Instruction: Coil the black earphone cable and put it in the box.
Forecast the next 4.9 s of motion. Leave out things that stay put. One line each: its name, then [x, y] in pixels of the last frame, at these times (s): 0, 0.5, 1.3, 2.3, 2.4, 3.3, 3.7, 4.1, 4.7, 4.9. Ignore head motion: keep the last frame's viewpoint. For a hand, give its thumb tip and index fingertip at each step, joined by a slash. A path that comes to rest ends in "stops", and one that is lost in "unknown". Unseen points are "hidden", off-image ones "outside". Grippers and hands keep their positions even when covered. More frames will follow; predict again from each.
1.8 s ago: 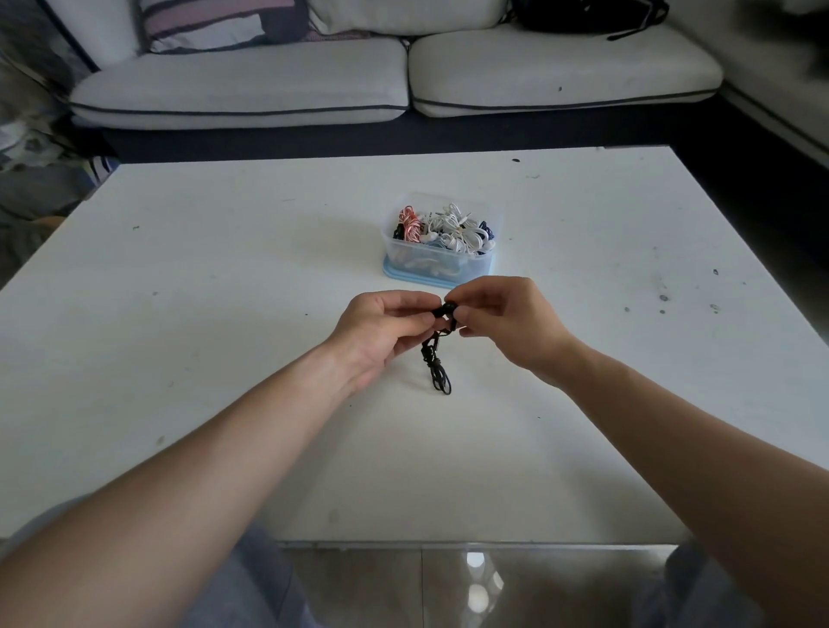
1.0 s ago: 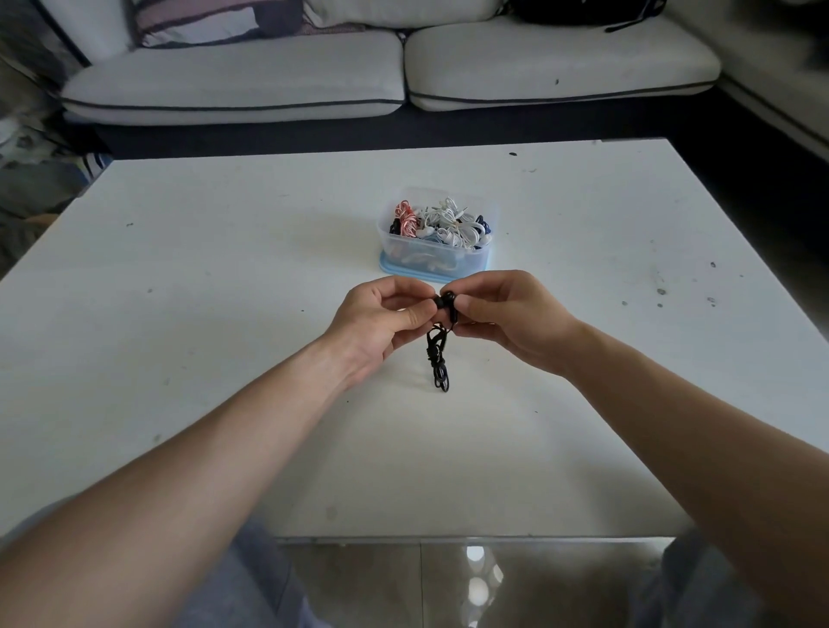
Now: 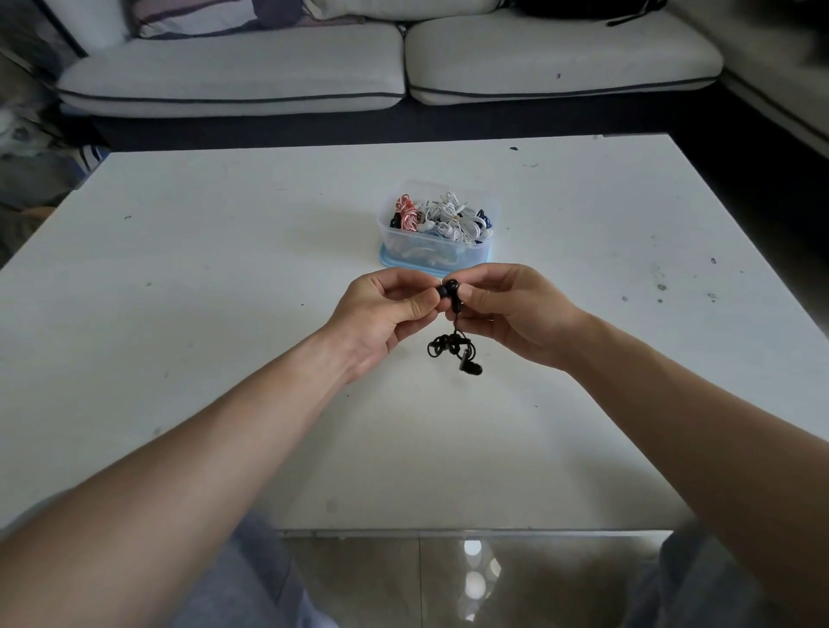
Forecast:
right hand: [457, 295]/[445, 288] [456, 299]/[445, 295] [454, 298]/[440, 292] [453, 293]/[448, 285] [454, 293]/[451, 285] [460, 283]/[459, 278] [460, 286]/[458, 279] stops

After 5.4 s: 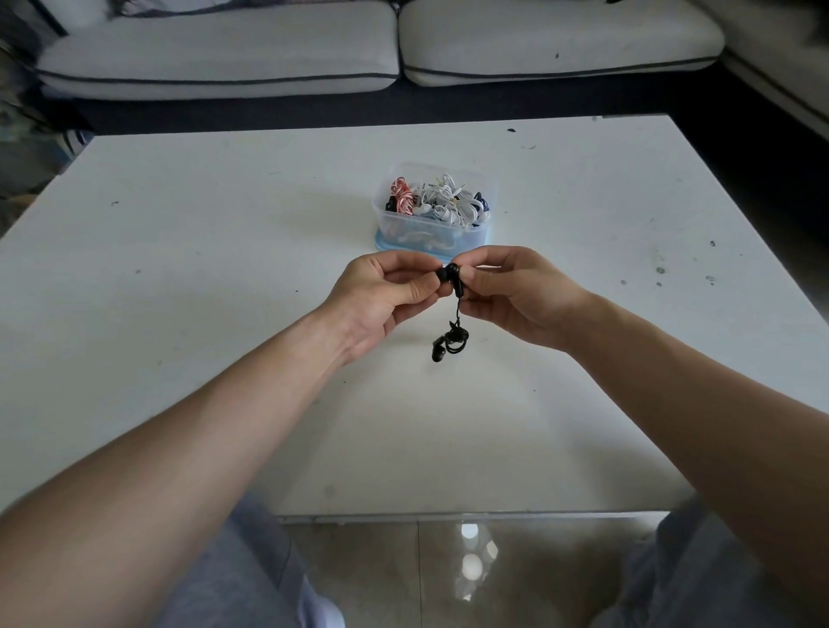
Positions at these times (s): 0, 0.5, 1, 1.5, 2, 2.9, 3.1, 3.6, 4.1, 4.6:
black wired earphones: [455, 329] [453, 328] [457, 328] [454, 326] [465, 333] [448, 333] [458, 328] [481, 340] [464, 329] [458, 315]
left hand: [436, 285]/[436, 267] [436, 287]/[434, 267] [437, 286]/[435, 269] [439, 285]/[437, 270] [443, 289]/[439, 272] [436, 283]/[436, 268] [440, 285]/[440, 271] [449, 293]/[450, 278] [441, 279]/[442, 269] [438, 271]/[441, 258]

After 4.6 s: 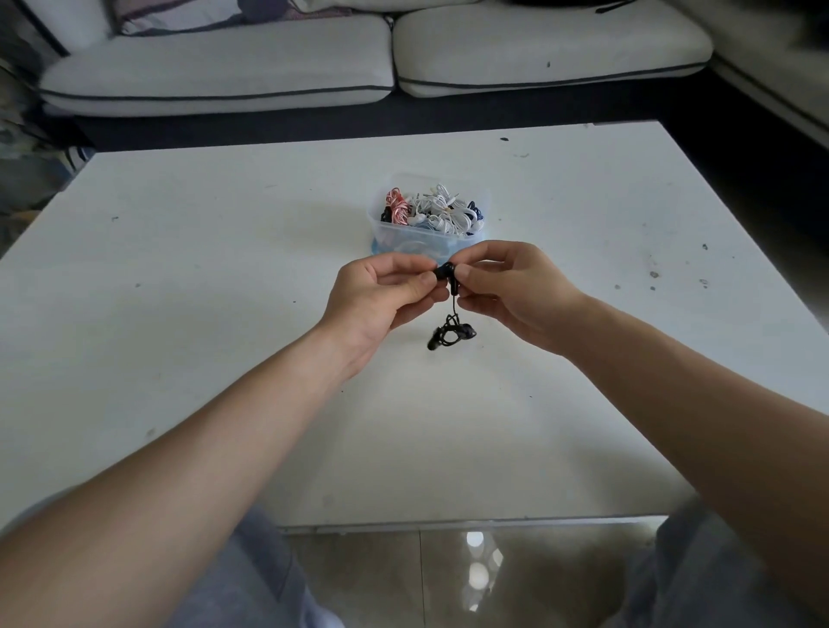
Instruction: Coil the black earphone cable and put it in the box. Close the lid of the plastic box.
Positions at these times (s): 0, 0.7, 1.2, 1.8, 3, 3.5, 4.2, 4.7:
black wired earphones: [452, 324] [460, 318] [438, 291] [414, 187] [388, 206] [341, 184] [389, 236] hidden
clear plastic box of earphones: [429, 221] [429, 221] [429, 221] [429, 221] [422, 220] [379, 190] [417, 236] [408, 257]
blue plastic lid: [377, 247] [377, 247] [377, 247] [377, 247] [377, 247] [424, 237] [426, 161] [409, 200]
left hand: [431, 280]/[433, 267] [452, 290]/[439, 287] [440, 304]/[436, 287] [415, 193]/[410, 175] [364, 208]/[365, 229] [316, 195]/[321, 206] [362, 239]/[364, 262] [368, 246]/[358, 229]
right hand: [455, 275]/[454, 271] [461, 265]/[457, 262] [469, 256]/[457, 237] [467, 174]/[455, 164] [493, 210]/[477, 216] [440, 274]/[471, 225] [485, 205]/[458, 200] [459, 253]/[440, 235]

